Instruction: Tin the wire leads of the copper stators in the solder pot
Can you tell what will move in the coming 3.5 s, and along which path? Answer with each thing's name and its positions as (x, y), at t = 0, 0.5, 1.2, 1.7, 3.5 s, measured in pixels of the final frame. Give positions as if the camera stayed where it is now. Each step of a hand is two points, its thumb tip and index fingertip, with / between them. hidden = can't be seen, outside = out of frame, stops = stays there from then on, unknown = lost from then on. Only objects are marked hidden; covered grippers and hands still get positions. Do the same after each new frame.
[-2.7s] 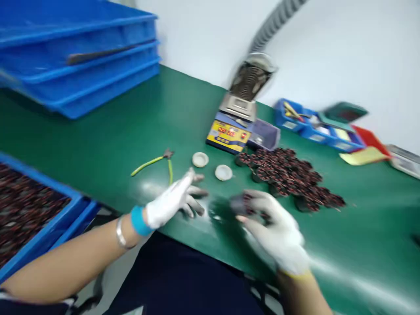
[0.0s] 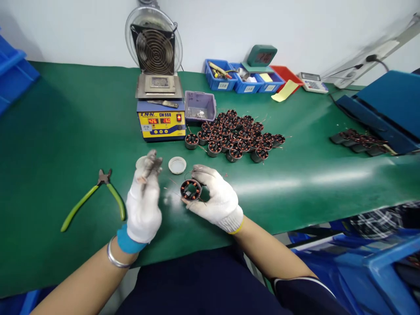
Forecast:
copper-wound stator: (191, 190) (198, 186) (194, 191) (200, 171) (144, 47)
left hand: (161, 178)/(165, 159) (154, 174)/(153, 195) (183, 181)/(172, 195) (194, 198)/(184, 205) (199, 203)/(196, 195)
right hand: (181, 199)/(188, 175) (192, 196)/(200, 173) (188, 201)/(193, 178) (196, 181)/(199, 162) (157, 61)/(150, 59)

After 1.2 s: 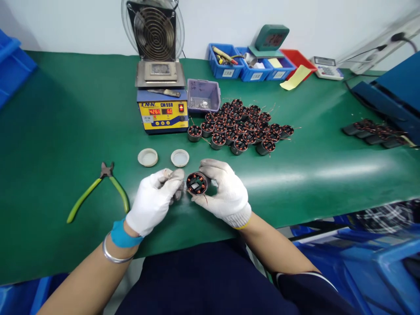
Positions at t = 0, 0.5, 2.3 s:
copper-wound stator: (197, 184) (203, 164) (142, 29)
left hand: (186, 174)/(175, 188) (197, 191)/(187, 198) (202, 196)/(199, 188)
right hand: (190, 194)/(196, 171) (199, 174)/(202, 154) (157, 45)/(149, 43)

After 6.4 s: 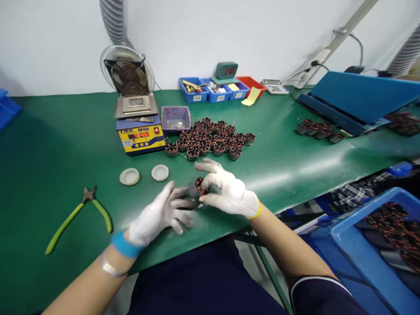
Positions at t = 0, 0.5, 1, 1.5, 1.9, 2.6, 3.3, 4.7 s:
copper-wound stator: (199, 188) (164, 194) (168, 207) (169, 197) (169, 188) (191, 185) (190, 176) (164, 135)
left hand: (174, 184)/(186, 191) (156, 178)/(169, 180) unknown
right hand: (199, 193)/(203, 188) (171, 200)/(167, 197) (157, 186)/(154, 186) (164, 187)/(168, 186) (171, 197)/(170, 180) (193, 187)/(183, 171) (194, 182)/(184, 160) (161, 140)/(155, 136)

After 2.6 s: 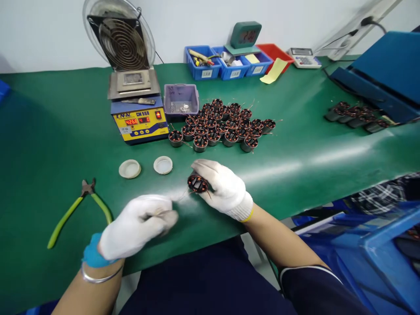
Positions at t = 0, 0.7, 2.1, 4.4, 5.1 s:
copper-wound stator: (198, 183) (197, 170) (165, 121) hidden hidden
left hand: (174, 204)/(155, 227) (190, 207)/(180, 216) (197, 203)/(193, 207) unknown
right hand: (200, 184)/(189, 167) (201, 177)/(189, 152) (162, 127)/(154, 122) unknown

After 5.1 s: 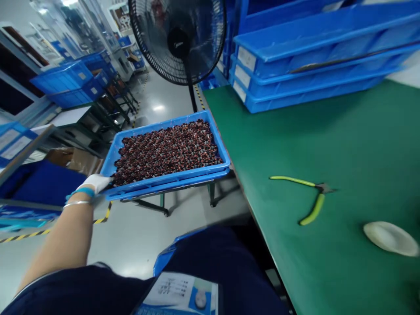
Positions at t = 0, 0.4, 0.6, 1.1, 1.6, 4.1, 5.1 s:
shallow blue plastic tray: (322, 39) (322, 39) (322, 39) (312, 26) (325, 14) (307, 37) (307, 37)
brown cardboard sheet: (345, 60) (345, 60) (345, 60) (345, 60) (300, 59) (152, 163) (157, 151)
left hand: (115, 174)/(110, 179) (213, 127)/(201, 116) (265, 86)/(244, 60) (290, 45)/(278, 44) (309, 7)/(294, 6) (117, 157)/(128, 155) (180, 139)/(180, 128)

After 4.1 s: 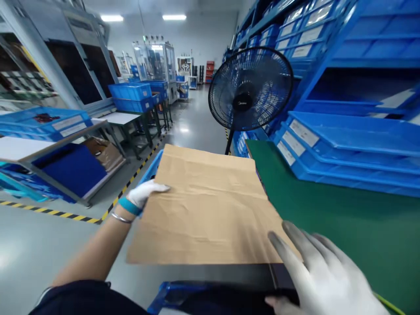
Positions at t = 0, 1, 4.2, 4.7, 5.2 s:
brown cardboard sheet: (207, 207) (197, 186) hidden hidden hidden
left hand: (179, 191)/(182, 186) (220, 179)/(220, 167) unknown
right hand: (264, 267)/(264, 234) (245, 228)/(251, 208) unknown

